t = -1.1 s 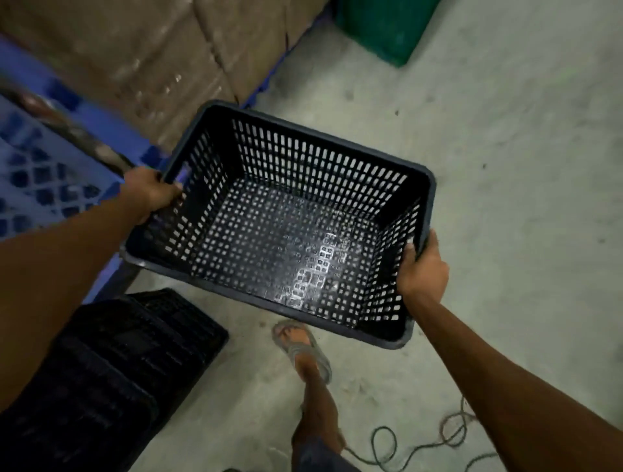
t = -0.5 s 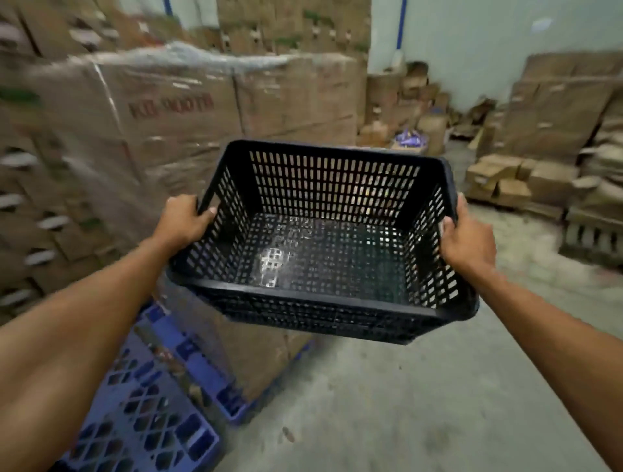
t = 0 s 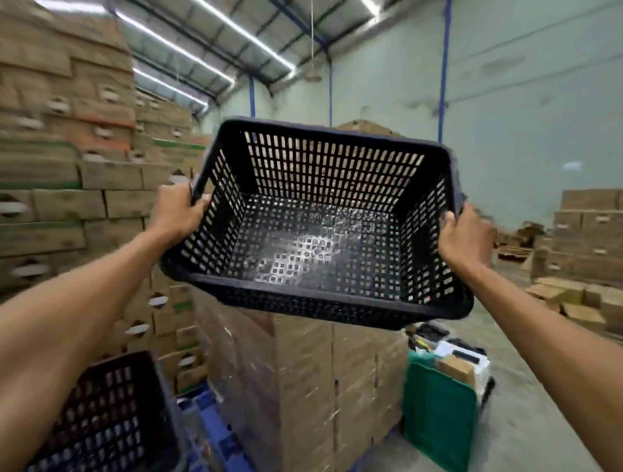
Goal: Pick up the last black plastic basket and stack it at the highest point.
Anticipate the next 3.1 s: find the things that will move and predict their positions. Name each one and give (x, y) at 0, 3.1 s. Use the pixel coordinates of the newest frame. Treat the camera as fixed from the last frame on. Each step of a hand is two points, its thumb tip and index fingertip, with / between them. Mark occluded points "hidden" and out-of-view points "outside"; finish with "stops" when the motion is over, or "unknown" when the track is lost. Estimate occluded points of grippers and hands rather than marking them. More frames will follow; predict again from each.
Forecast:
black plastic basket: (321, 226) outside
left hand: (208, 195)/(195, 208) outside
right hand: (453, 213)/(461, 216) (98, 261)/(108, 244)

